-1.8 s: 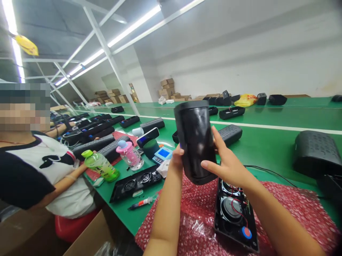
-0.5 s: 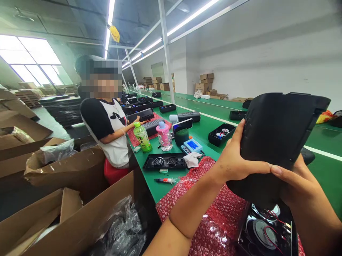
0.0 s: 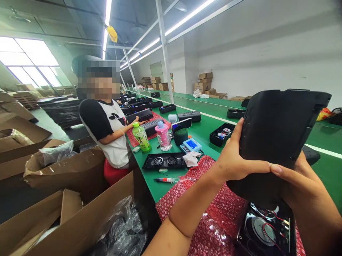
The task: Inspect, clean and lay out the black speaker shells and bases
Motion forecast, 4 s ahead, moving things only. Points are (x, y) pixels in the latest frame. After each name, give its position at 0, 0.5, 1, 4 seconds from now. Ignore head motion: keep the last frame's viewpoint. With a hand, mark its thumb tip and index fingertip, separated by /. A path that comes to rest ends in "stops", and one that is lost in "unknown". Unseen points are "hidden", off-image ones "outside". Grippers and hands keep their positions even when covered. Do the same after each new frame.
right hand: (267, 163)/(275, 132) (267, 160)/(276, 131) (271, 159)/(279, 127) (276, 157)/(276, 138)

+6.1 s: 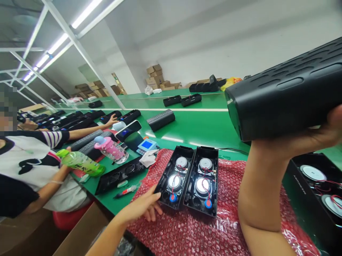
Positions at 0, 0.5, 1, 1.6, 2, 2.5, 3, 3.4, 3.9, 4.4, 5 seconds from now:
closed black speaker shell: (284, 78) (250, 76) (170, 136) (175, 137) (175, 136) (176, 137) (177, 135) (177, 135) (177, 136) (176, 136) (172, 134)
open black speaker base with drivers: (176, 178) (169, 186) stops
left hand: (162, 193)/(165, 196) (175, 158)/(163, 121) (171, 150)/(152, 116) (176, 151)/(158, 116) (176, 151)/(159, 116) (177, 151)/(160, 117) (180, 149)/(161, 117) (180, 150)/(161, 117) (180, 150)/(161, 116) (181, 149)/(158, 117) (177, 147)/(155, 114)

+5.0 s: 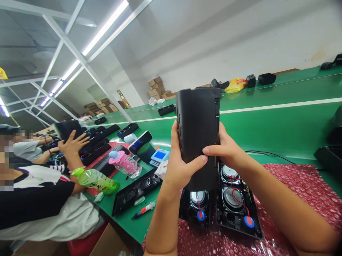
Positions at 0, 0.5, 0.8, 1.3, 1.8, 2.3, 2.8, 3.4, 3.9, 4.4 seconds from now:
closed black speaker shell: (198, 139) (200, 139) (202, 139) (204, 139) (204, 138) (198, 138) (200, 136) (200, 137) (199, 136) (207, 137)
left hand: (209, 153)/(175, 120) (208, 155)/(176, 121) (209, 157)/(180, 122) (210, 157)/(184, 122) (214, 156)/(180, 122) (209, 154)/(177, 121) (210, 154)/(180, 119) (213, 162)/(177, 120) (213, 168)/(177, 119) (214, 162)/(180, 120)
right hand: (201, 147)/(205, 123) (203, 142)/(205, 122) (209, 128)/(210, 120) (212, 130)/(213, 123) (206, 136)/(212, 122) (200, 145)/(205, 121) (203, 141)/(206, 118) (211, 138)/(214, 117) (209, 139)/(215, 117) (227, 131)/(214, 119)

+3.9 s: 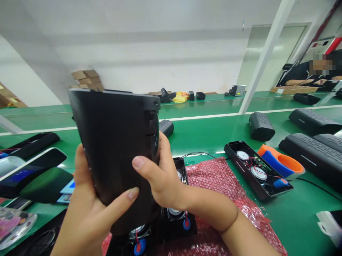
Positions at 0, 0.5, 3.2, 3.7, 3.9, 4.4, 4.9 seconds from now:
closed black speaker shell: (120, 158) (132, 157) (131, 159) (134, 157) (132, 159) (131, 159) (123, 159)
left hand: (144, 191)/(90, 136) (141, 186)/(95, 138) (147, 195)/(100, 140) (138, 184)/(100, 137) (138, 183)/(102, 137) (136, 178)/(100, 137) (118, 173)/(89, 139)
right hand: (121, 164)/(143, 133) (150, 148)/(144, 134) unknown

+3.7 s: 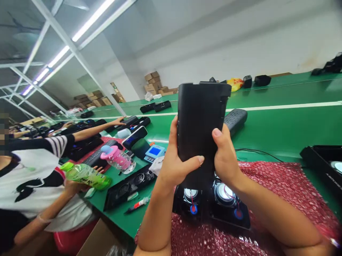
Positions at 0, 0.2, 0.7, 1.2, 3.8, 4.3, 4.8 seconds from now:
closed black speaker shell: (201, 135) (199, 136) (196, 137) (191, 136) (180, 141) (180, 141) (190, 138)
left hand: (205, 156)/(177, 116) (205, 156)/(177, 117) (202, 152)/(175, 117) (191, 144)/(168, 118) (196, 179)/(169, 115) (194, 180)/(167, 117) (190, 164)/(170, 119)
right hand: (212, 128)/(208, 119) (213, 127)/(208, 120) (206, 126)/(204, 118) (190, 150)/(194, 121) unknown

